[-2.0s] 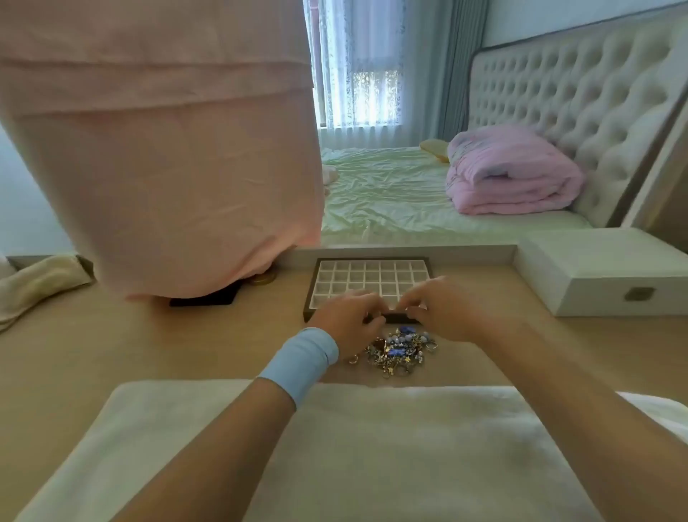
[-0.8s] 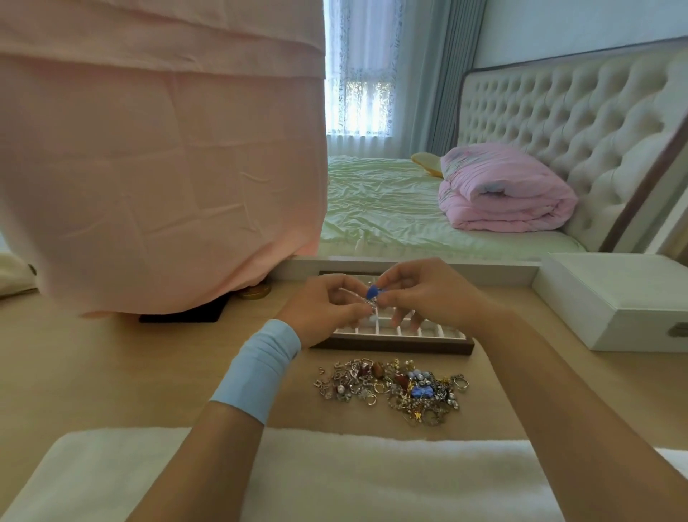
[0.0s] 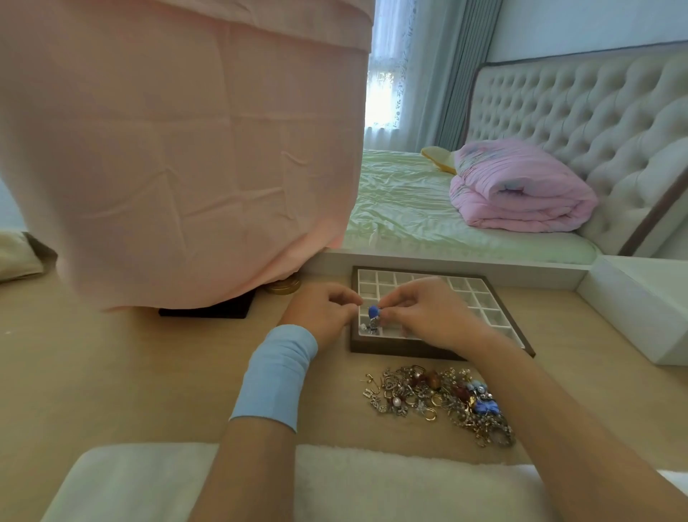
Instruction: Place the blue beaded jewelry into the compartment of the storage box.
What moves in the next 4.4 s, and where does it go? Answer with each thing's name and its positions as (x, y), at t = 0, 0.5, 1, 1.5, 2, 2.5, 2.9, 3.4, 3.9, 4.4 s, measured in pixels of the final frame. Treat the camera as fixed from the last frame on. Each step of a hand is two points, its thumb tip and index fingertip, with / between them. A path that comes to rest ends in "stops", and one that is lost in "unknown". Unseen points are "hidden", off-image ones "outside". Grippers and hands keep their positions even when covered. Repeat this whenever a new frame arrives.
blue beaded earring: (373, 316) (369, 326) (376, 324) (383, 327) (391, 332) hidden hidden hidden hidden hidden
blue beaded earring: (486, 406) (486, 406) (486, 406) (486, 406) (476, 406) (480, 369) (466, 351) (464, 369) (461, 346) (461, 358)
pearl necklace: hidden hidden hidden hidden hidden (480, 397) (468, 390) (451, 383) (444, 369) (440, 369)
left hand: (354, 306)/(365, 303) (363, 316)/(365, 315) (373, 323)/(374, 316) (427, 327)/(429, 319) (476, 403)/(475, 389) (492, 381)/(483, 355) (472, 370)/(468, 345) (452, 349)/(461, 350) (446, 349)/(446, 336) (443, 340)/(455, 346)
right hand: (376, 312)/(376, 312) (371, 310)/(377, 315) (380, 316)/(365, 324) (461, 354)/(456, 354) (489, 430)/(480, 401) (486, 369)/(486, 371) (479, 347)/(474, 344) (464, 357)/(467, 370) (463, 337)/(457, 338) (464, 358)/(460, 359)

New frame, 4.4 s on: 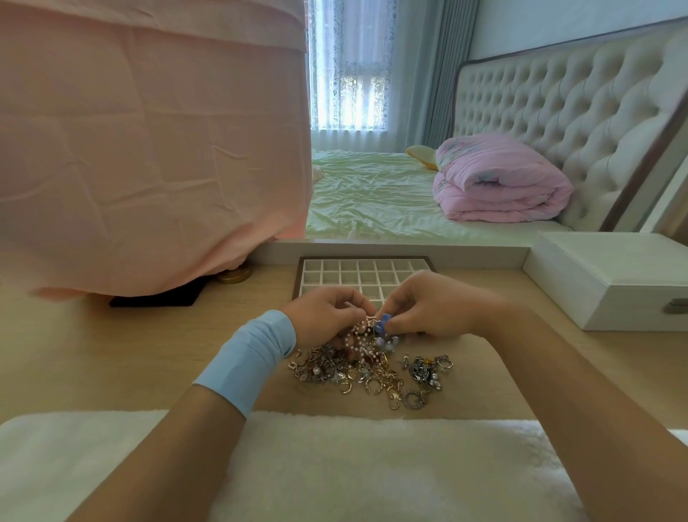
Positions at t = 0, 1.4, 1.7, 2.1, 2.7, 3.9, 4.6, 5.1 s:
blue beaded earring: (383, 328) (369, 302) (370, 300) (372, 301) (373, 301) (351, 310) (355, 300) (361, 314)
pearl necklace: (361, 339) (358, 333) (358, 331) (355, 330) (362, 329) (350, 330) (355, 328) (360, 335)
left hand: (364, 312)/(374, 316) (360, 305)/(358, 304) (363, 301)/(354, 299) (361, 298)/(351, 296) (368, 302)/(359, 297) (342, 299)/(339, 310) (349, 288)/(345, 298) (355, 275)/(352, 286)
right hand: (382, 327)/(379, 328) (365, 304)/(356, 297) (361, 299)/(362, 300) (365, 293)/(366, 304) (365, 283)/(369, 291) (345, 310)/(361, 316) (360, 295)/(348, 291) (350, 297)/(354, 297)

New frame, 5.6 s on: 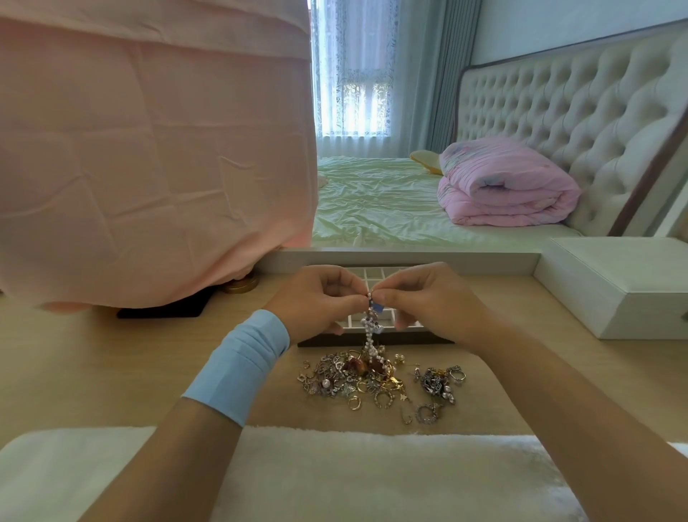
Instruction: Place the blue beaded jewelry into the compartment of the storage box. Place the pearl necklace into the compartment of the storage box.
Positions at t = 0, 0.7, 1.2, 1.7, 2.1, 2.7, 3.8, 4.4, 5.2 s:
blue beaded earring: (375, 311) (380, 294) (349, 284) (332, 315) (338, 322) stops
pearl necklace: (370, 340) (360, 355) (360, 355) (360, 355) (360, 355) (360, 355) (357, 360) (365, 300) (338, 262)
left hand: (370, 301)/(368, 296) (377, 302)/(369, 291) (356, 291)/(349, 286) (321, 305)/(327, 302) (335, 313)/(338, 313) (341, 317)/(341, 316) (350, 360)/(352, 357) (363, 317)/(360, 307) (305, 211)/(322, 221)
right hand: (374, 295)/(369, 297) (383, 281)/(381, 284) (357, 278)/(354, 275) (337, 307)/(334, 308) (339, 301)/(340, 307) (351, 328)/(354, 331) (369, 356)/(373, 349) (365, 276)/(364, 292) (346, 275)/(344, 275)

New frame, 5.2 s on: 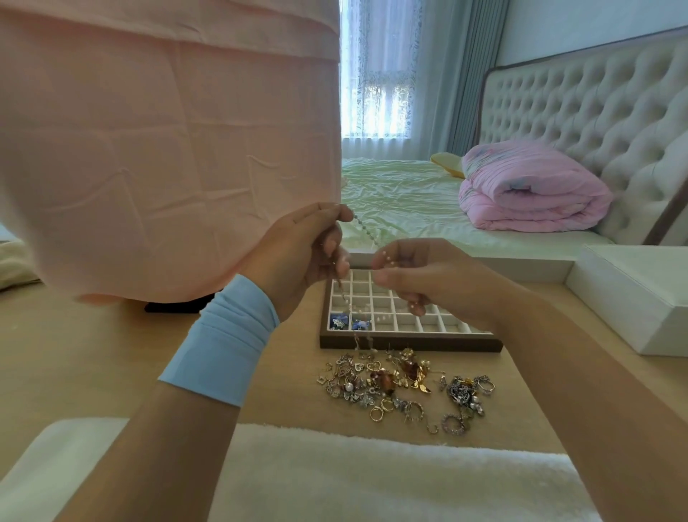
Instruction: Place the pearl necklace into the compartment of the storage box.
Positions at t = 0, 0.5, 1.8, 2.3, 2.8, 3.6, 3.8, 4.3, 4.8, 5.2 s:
pearl necklace: (368, 264) (363, 272) (395, 260) (393, 285) (384, 315) (383, 325) stops
left hand: (336, 211)/(353, 222) (343, 196)/(359, 213) (396, 287)/(404, 269) (390, 302)/(395, 292) (361, 320)/(369, 320) (345, 305)/(361, 305) (338, 308)/(347, 314) (341, 319)/(340, 320) (345, 312)/(351, 313) (362, 311)/(355, 305)
right hand: (374, 277)/(372, 278) (342, 344)/(330, 336) (392, 237)/(386, 238) (394, 254)/(390, 252) (378, 308)/(374, 305) (385, 312)/(373, 320) (383, 303)/(363, 313) (373, 312)/(349, 317) (358, 319)/(358, 319) (361, 298)/(362, 309)

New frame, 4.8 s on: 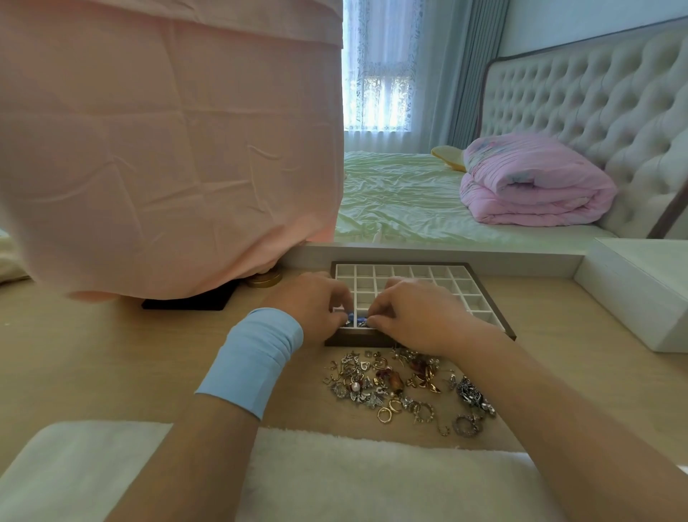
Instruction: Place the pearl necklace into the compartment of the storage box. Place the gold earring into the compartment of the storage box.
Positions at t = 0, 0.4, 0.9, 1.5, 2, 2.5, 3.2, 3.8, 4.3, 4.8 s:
blue beaded earring: (362, 320) (367, 314) (367, 301) (370, 316) (366, 320) stops
gold leaf earring: (428, 379) (428, 379) (428, 379) (428, 379) (428, 379) (428, 379) (428, 379) (432, 362) (406, 292) (404, 281)
left hand: (350, 309)/(356, 309) (369, 307)/(361, 302) (369, 293)/(360, 287) (370, 304)/(372, 310) (356, 302)/(363, 315) (344, 311)/(347, 316) (401, 336)/(407, 335) (429, 350)/(433, 340) (402, 287)/(393, 284) (399, 282)/(397, 276)
right hand: (364, 315)/(364, 316) (367, 294)/(368, 305) (370, 288)/(367, 294) (373, 305)/(364, 305) (368, 303)/(360, 311) (372, 314)/(361, 322) (407, 347)/(423, 348) (426, 350)/(444, 361) (408, 284)/(404, 287) (409, 271)/(411, 269)

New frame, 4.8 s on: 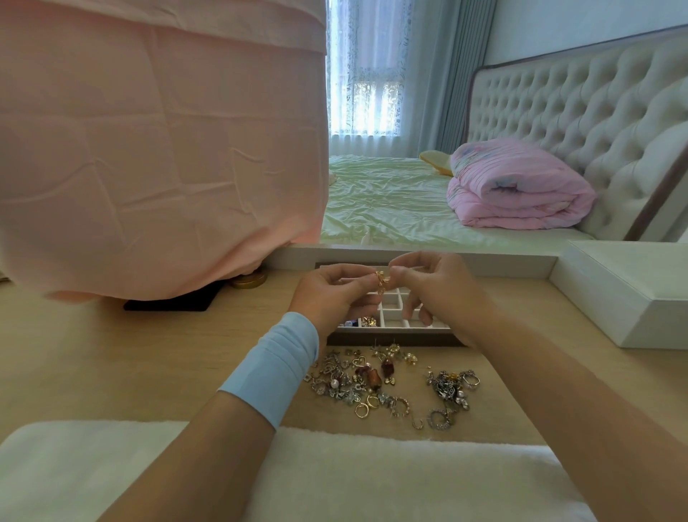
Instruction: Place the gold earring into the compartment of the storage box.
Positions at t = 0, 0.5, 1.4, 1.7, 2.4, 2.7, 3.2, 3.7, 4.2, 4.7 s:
gold leaf earring: (382, 281) (395, 306) (394, 320) stops
dark red bead earring: (388, 368) (388, 368) (388, 368) (388, 368) (381, 351) (388, 303) (391, 285) (372, 284) hidden hidden
small flower earring: hidden hidden hidden hidden hidden (393, 321) (395, 341) (401, 332) (386, 312) (384, 303)
left hand: (377, 282)/(376, 276) (375, 300)/(382, 295) (389, 321)/(398, 309) (388, 325)/(395, 312) (380, 356)/(376, 334) (394, 312)/(386, 292) (387, 284)/(394, 276) (366, 281)/(366, 273) (379, 311)/(378, 309) (382, 301)/(380, 302)
right hand: (387, 271)/(389, 269) (399, 300)/(399, 305) (393, 314)/(392, 318) (389, 312)/(393, 311) (383, 358)/(374, 350) (394, 308)/(385, 304) (391, 285)/(381, 293) (391, 327)/(381, 318) (395, 313)/(389, 315) (385, 314)/(381, 313)

